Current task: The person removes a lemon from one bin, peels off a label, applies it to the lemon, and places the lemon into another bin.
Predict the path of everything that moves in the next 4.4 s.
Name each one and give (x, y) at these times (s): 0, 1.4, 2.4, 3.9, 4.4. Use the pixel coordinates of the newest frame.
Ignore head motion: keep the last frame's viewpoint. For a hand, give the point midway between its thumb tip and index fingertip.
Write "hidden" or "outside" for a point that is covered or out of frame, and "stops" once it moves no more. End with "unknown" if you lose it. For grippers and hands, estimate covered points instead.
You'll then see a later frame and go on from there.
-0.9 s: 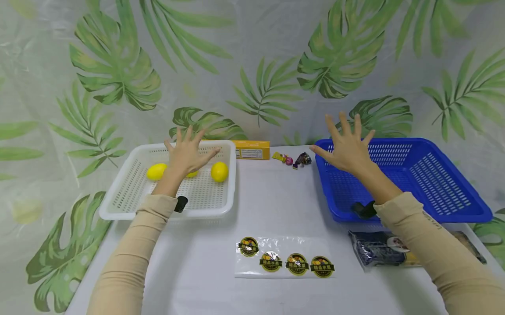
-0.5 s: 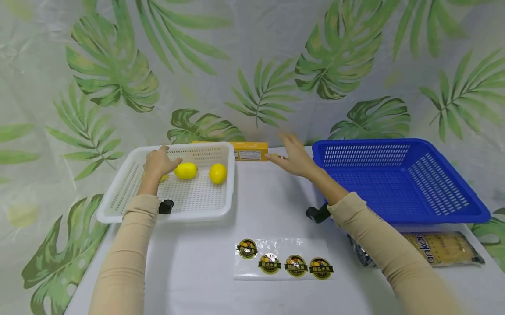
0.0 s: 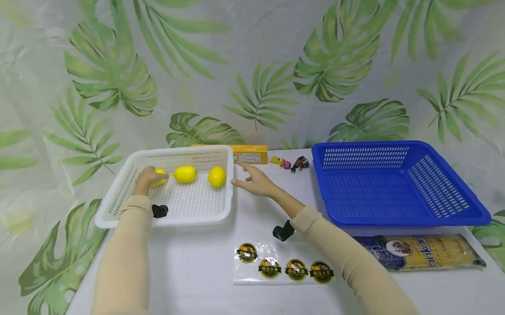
yellow lemon: (159, 178) (160, 167) (234, 189) (269, 204) (268, 206)
left hand: (167, 170) (166, 168) (243, 188) (275, 204) (275, 205)
right hand: (238, 170) (230, 178) (259, 207) (285, 250) (284, 252)

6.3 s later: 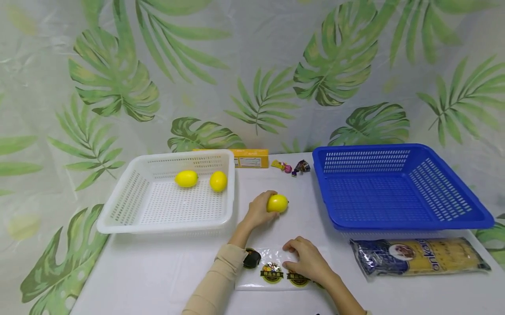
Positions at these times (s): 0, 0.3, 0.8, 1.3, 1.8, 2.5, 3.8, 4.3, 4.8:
yellow lemon: (277, 204) (276, 205) (275, 209) (277, 218) (276, 205) (277, 195) stops
left hand: (280, 202) (278, 203) (274, 206) (280, 215) (279, 204) (280, 194) (258, 251) (255, 253) (255, 245)

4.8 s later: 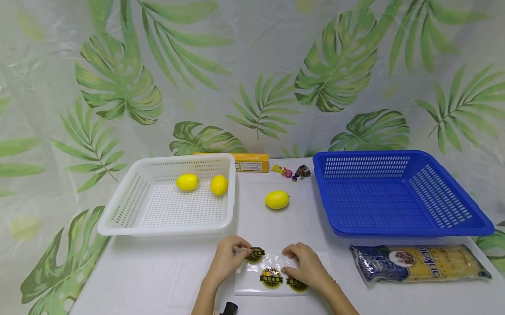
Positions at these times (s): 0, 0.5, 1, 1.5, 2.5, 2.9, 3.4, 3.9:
round black and gold sticker: (254, 255) (268, 233) (270, 204) (272, 194) (277, 199) (272, 199) (275, 198) (283, 196)
left hand: (254, 249) (266, 227) (267, 201) (268, 191) (273, 193) stops
right hand: (285, 261) (291, 222) (284, 199) (280, 200) (277, 199) (276, 201) (279, 189) (277, 189)

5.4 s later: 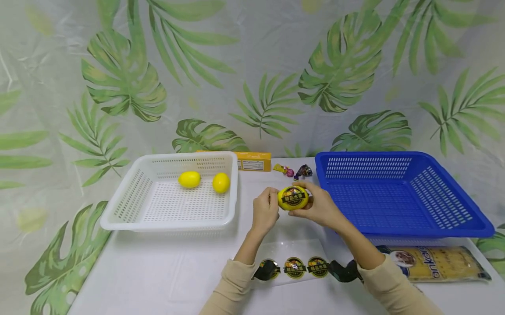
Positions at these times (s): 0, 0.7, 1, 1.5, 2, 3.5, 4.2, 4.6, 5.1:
yellow lemon: (294, 198) (342, 158) (339, 173) (337, 179) stops
round black and gold sticker: (294, 197) (344, 156) (341, 170) (339, 176) stops
left hand: (281, 192) (335, 198) (335, 199) (335, 199) (322, 199) (193, 158) (196, 173) (199, 177) (197, 171)
right hand: (295, 197) (344, 159) (342, 173) (343, 181) (353, 179) (253, 168) (237, 182) stops

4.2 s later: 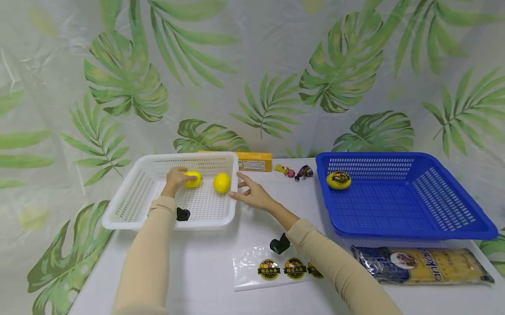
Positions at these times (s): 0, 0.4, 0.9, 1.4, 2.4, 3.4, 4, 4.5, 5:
yellow lemon: (192, 179) (193, 180) (191, 172) (200, 166) (265, 217) (282, 221) (282, 219) (282, 222) (283, 223)
left hand: (197, 173) (200, 178) (198, 171) (208, 166) (273, 217) (288, 220) stops
right hand: (238, 182) (238, 183) (238, 182) (247, 188) (285, 244) (293, 258) (293, 258) (293, 257) (297, 253)

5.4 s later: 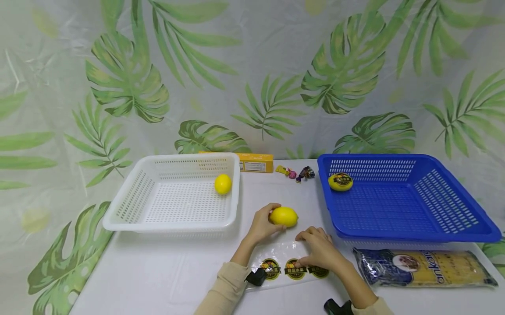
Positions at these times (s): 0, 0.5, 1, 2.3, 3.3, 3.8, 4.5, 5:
round black and gold sticker: (270, 269) (270, 269) (270, 269) (270, 269) (270, 269) (270, 269) (270, 271) (272, 256)
left hand: (286, 216) (287, 216) (288, 216) (287, 214) (284, 210) (277, 243) (275, 267) (272, 246)

